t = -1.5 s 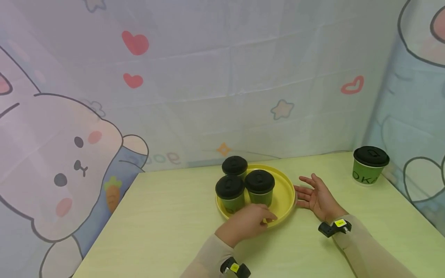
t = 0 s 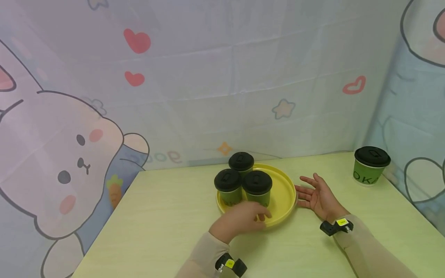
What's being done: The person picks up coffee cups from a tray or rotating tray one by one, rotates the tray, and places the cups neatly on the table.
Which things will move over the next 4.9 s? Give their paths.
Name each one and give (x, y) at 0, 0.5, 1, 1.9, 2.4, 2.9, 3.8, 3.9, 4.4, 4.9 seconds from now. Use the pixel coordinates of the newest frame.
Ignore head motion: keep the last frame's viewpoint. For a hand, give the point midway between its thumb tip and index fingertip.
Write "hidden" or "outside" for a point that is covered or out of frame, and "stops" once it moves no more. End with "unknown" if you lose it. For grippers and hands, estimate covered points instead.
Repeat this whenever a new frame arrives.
green coffee cup with black lid: (241, 164) (241, 165) (242, 164) (246, 163) (250, 163) (250, 163) (250, 163) (251, 163) (257, 164) (259, 165)
green coffee cup with black lid: (229, 187) (229, 187) (228, 187) (227, 183) (228, 180) (229, 180) (228, 179) (228, 178) (231, 174) (232, 172)
green coffee cup with black lid: (257, 189) (257, 189) (257, 190) (255, 190) (253, 190) (253, 190) (252, 190) (252, 190) (249, 190) (247, 190)
left hand: (263, 217) (271, 215) (269, 217) (260, 219) (254, 220) (260, 214) (270, 218) (269, 218) (258, 221) (252, 219)

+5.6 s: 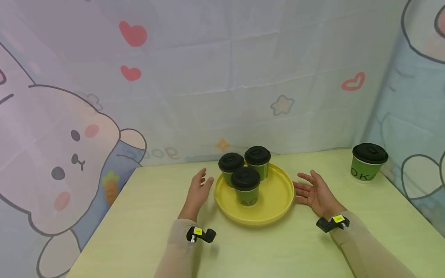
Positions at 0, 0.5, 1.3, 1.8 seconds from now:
left hand: (209, 171) (215, 178) (216, 179) unknown
right hand: (296, 170) (296, 170) (289, 161) unknown

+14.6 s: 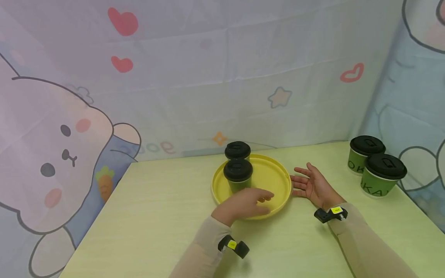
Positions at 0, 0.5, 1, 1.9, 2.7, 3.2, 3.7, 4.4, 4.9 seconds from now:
green coffee cup with black lid: (238, 154) (238, 154) (242, 153) (249, 154) stops
left hand: (267, 200) (276, 204) (274, 206) (265, 206) (238, 190) (207, 163) (214, 170) (214, 172) unknown

